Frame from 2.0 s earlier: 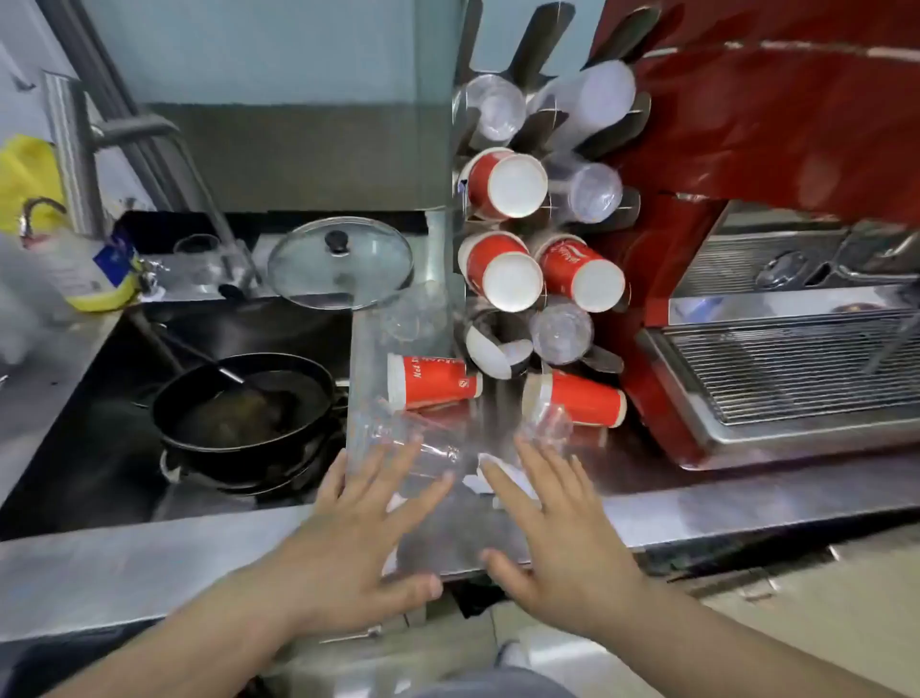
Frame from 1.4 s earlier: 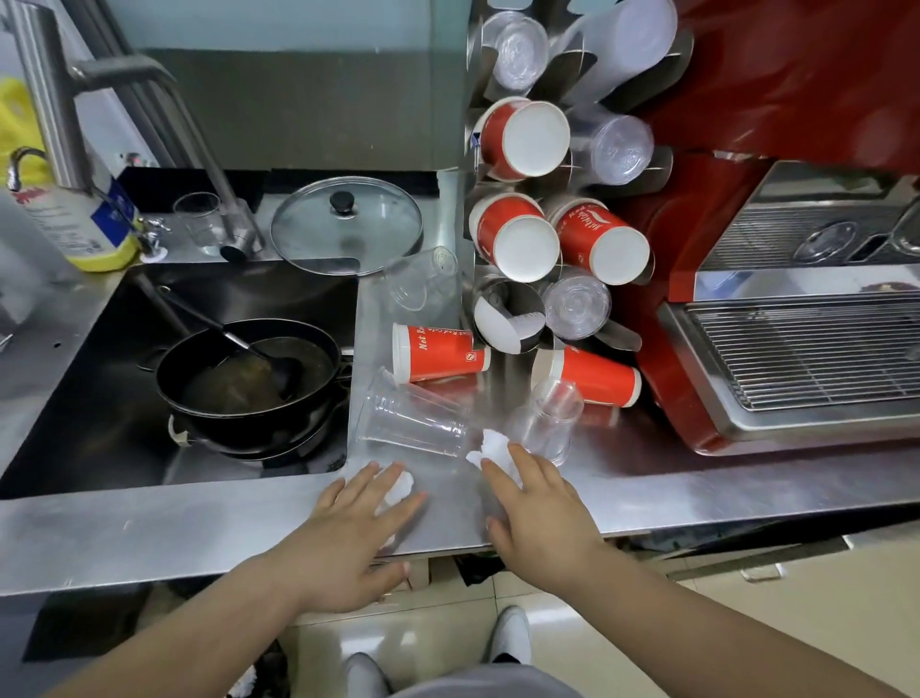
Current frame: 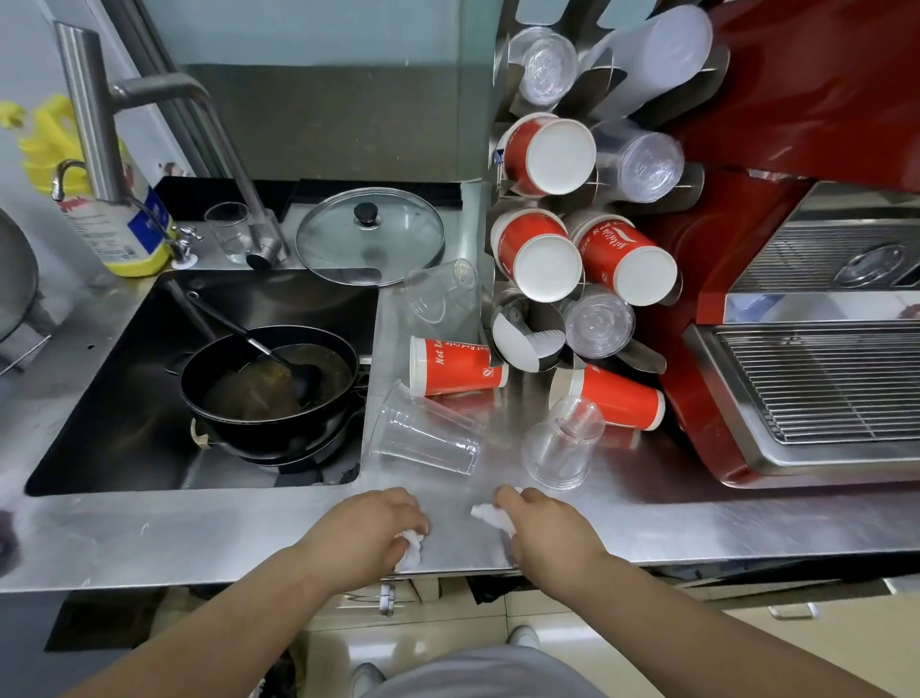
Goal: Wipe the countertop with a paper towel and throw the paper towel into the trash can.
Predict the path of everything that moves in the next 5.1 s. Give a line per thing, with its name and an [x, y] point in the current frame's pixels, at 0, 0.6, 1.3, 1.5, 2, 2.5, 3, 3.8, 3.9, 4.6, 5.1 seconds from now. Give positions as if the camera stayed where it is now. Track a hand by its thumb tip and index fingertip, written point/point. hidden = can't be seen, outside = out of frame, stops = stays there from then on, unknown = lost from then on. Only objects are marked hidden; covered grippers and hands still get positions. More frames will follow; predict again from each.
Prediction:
crumpled white paper towel: [411, 547] [421, 536] [432, 411] [413, 387] [165, 546] outside outside outside outside outside outside
crumpled white paper towel: [493, 517] [497, 501] [495, 375] [479, 359] [270, 474] outside outside outside outside outside hidden
left hand: [402, 539]/[430, 530] [417, 517]/[443, 508] [428, 400]/[449, 380] [406, 382]/[426, 361] [168, 545]/[202, 498] outside outside outside outside outside outside
right hand: [526, 539]/[499, 505] [513, 508]/[485, 496] [505, 383]/[471, 364] [487, 368]/[452, 353] [301, 462]/[260, 460] outside outside [244, 693]/[231, 691] [233, 691]/[221, 690] [235, 693]/[228, 675] outside

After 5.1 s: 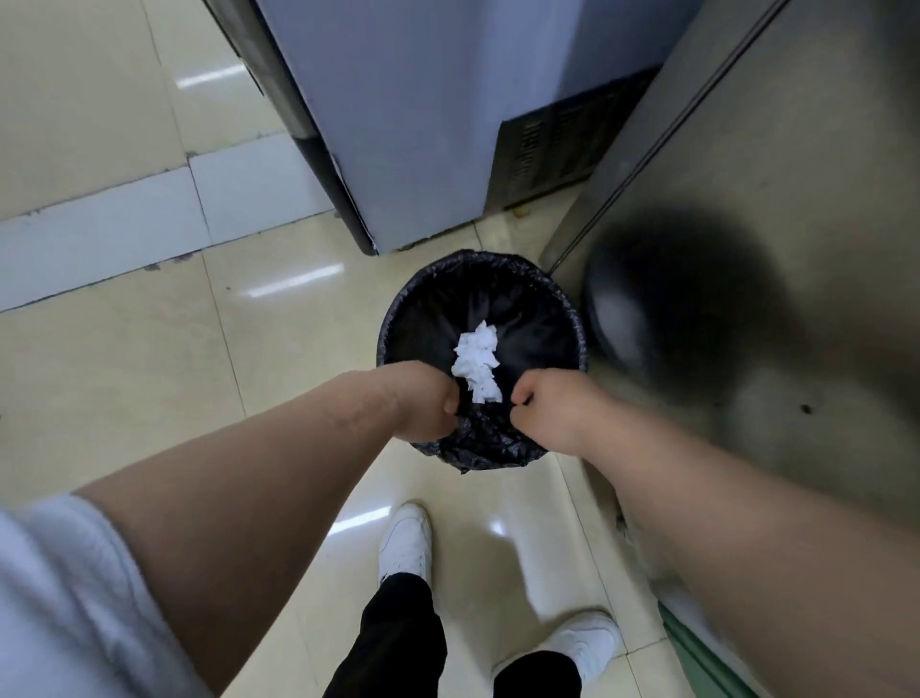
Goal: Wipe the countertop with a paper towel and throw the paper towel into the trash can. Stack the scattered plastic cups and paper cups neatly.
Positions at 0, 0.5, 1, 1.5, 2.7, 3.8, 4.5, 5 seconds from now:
left hand: [448, 411]/[445, 414] outside/[443, 640] unknown
right hand: [520, 404]/[518, 403] outside unknown

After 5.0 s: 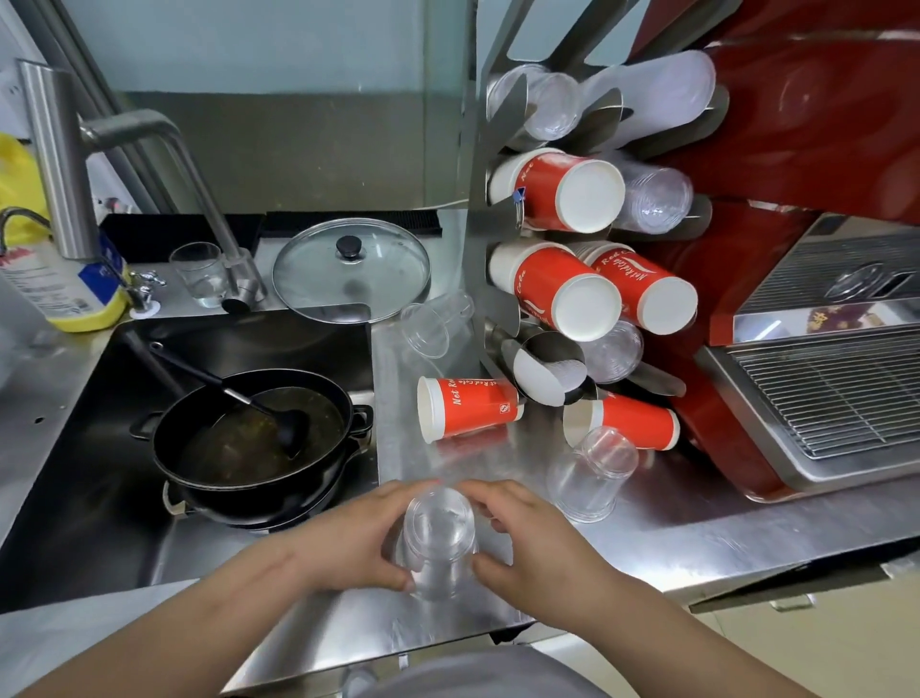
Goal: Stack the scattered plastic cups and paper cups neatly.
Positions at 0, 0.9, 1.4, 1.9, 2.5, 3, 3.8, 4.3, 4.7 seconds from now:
red paper cup: [469, 407] [476, 404] [471, 427] [446, 435] [437, 441] [434, 441] [434, 432] stops
small clear plastic cup: [436, 324] [436, 324] [436, 324] [436, 324] [436, 324] [436, 324] [437, 322] [432, 314] [420, 304]
left hand: [416, 582]/[449, 483] [466, 430]/[464, 361] [457, 454]/[460, 386] [440, 479]/[448, 404] [449, 474]/[441, 407] [405, 461]/[421, 404] [415, 283]/[406, 309] [409, 306]/[416, 317] [405, 314]/[405, 300]
right hand: [473, 554]/[447, 481] [501, 448]/[506, 443] [500, 437]/[506, 424] [481, 447]/[460, 414] [451, 440]/[433, 433] [438, 398]/[426, 398] [434, 303]/[441, 311] [411, 306]/[411, 323] [402, 311]/[414, 312]

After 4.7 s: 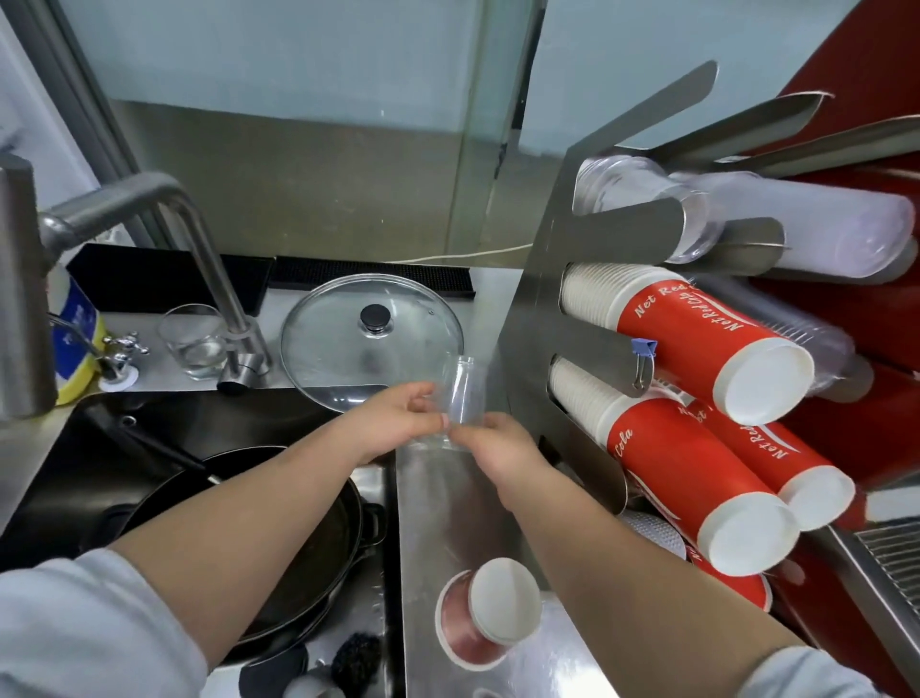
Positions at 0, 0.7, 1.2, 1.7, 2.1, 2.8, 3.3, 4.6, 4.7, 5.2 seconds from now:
small clear plastic cup: [457, 400] [456, 462] [456, 465] [453, 457] stops
red paper cup: [736, 581] [736, 581] [736, 581] [736, 581] [736, 581] [722, 590] [741, 672] [787, 682] [775, 682] [740, 696]
left hand: [449, 431]/[445, 402] [440, 495]/[442, 442] [421, 484]/[425, 453] [603, 624]/[620, 583] [735, 688]/[754, 648] [699, 643]/[744, 621] outside/[755, 643] outside/[750, 597] outside/[740, 599] outside/[697, 609]
right hand: [446, 428]/[456, 422] [434, 502]/[451, 476] [472, 490]/[482, 494] [700, 680]/[669, 623] [850, 692]/[816, 647] [727, 637]/[724, 554] outside/[721, 617] outside/[830, 602] outside/[810, 600] outside/[752, 615]

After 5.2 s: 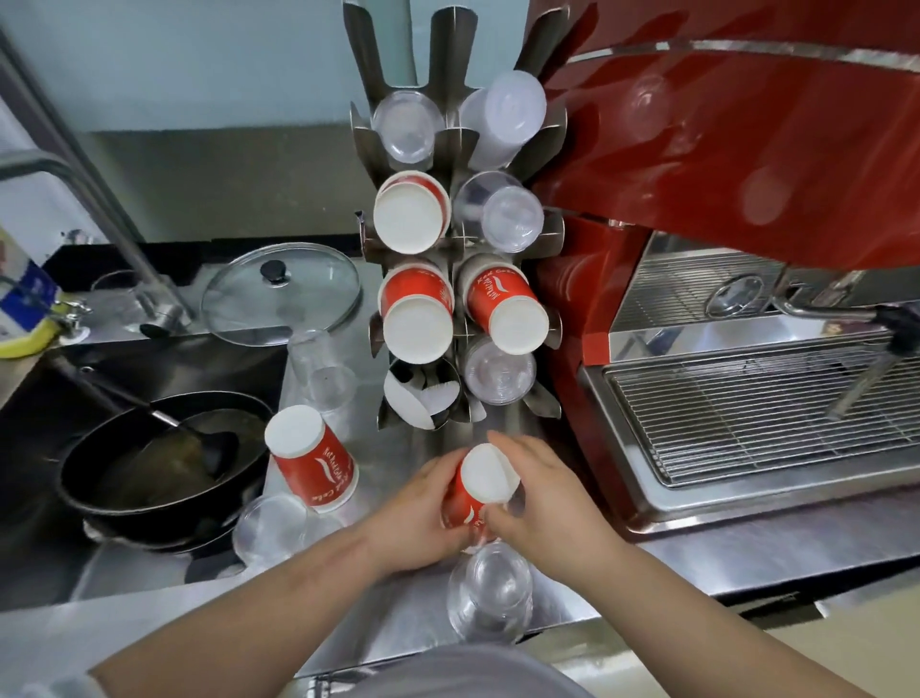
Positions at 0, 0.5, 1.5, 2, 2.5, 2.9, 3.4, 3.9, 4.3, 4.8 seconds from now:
red paper cup: [479, 489] [455, 486] [268, 380] [289, 422] [302, 438] stops
clear plastic cup: [492, 590] [492, 590] [492, 590] [492, 590] [492, 590] [492, 590] [492, 590] [492, 590] [489, 596] [467, 541]
left hand: [488, 531]/[478, 445] [464, 521]/[455, 438] [261, 421]/[266, 319] [274, 439]/[290, 366] [286, 458]/[304, 394] [282, 457]/[306, 396] [288, 457]/[330, 422] [457, 596]/[499, 507] [483, 627]/[506, 536] [453, 568]/[475, 478]
right hand: [486, 503]/[486, 426] [455, 499]/[451, 419] [264, 391]/[258, 296] [286, 420]/[277, 359] [295, 437]/[282, 386] [294, 435]/[286, 389] [365, 453]/[351, 425] [540, 603]/[514, 519] [511, 630]/[495, 551] [487, 569]/[480, 498]

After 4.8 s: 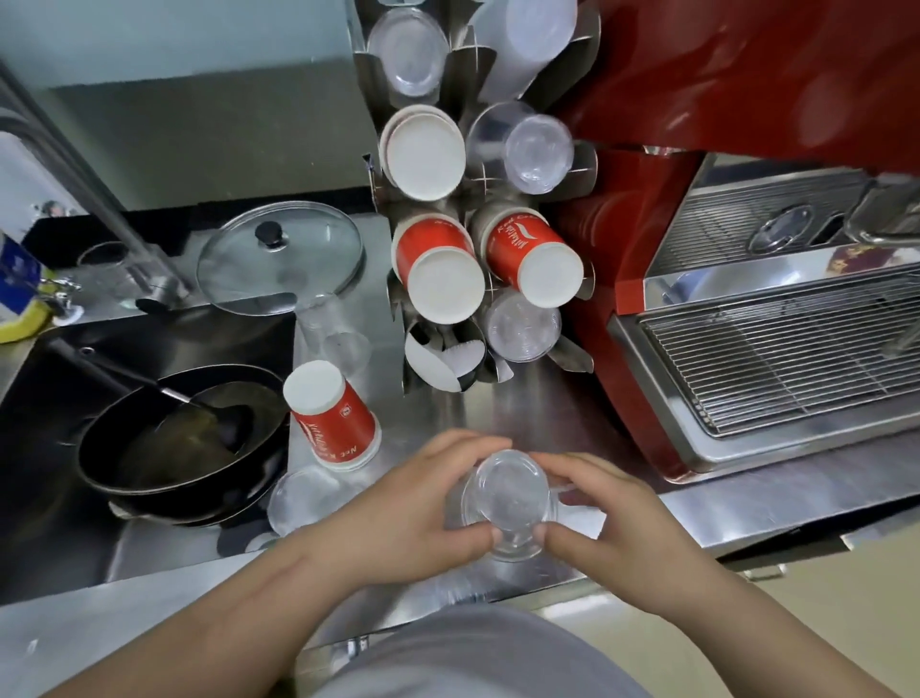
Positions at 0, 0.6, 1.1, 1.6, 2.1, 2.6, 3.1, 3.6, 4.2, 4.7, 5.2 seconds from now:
large clear plastic cup: [313, 504] [313, 504] [313, 504] [313, 504] [313, 504] [315, 529] [315, 531] [327, 528] [347, 523] [311, 449] [214, 245]
clear plastic cup: [506, 502] [343, 436] [323, 488] [340, 500] [342, 503] [352, 507] [362, 508] [368, 514] [394, 509] [367, 417] [295, 225]
left hand: [502, 532]/[516, 440] [283, 470]/[286, 351] [273, 513]/[273, 424] [288, 522]/[299, 445] [291, 523]/[299, 437] [319, 552]/[324, 460] [332, 556]/[326, 464] [344, 564]/[356, 478] [366, 568]/[363, 473] [341, 499]/[339, 413] [290, 326]/[269, 174]
right hand: [534, 531]/[522, 460] [338, 466]/[320, 389] [300, 509]/[294, 446] [325, 518]/[316, 462] [325, 527]/[322, 469] [310, 539]/[297, 451] [310, 543]/[304, 455] [288, 563]/[297, 479] [323, 550]/[325, 471] [264, 473]/[273, 353] [117, 315]/[22, 9]

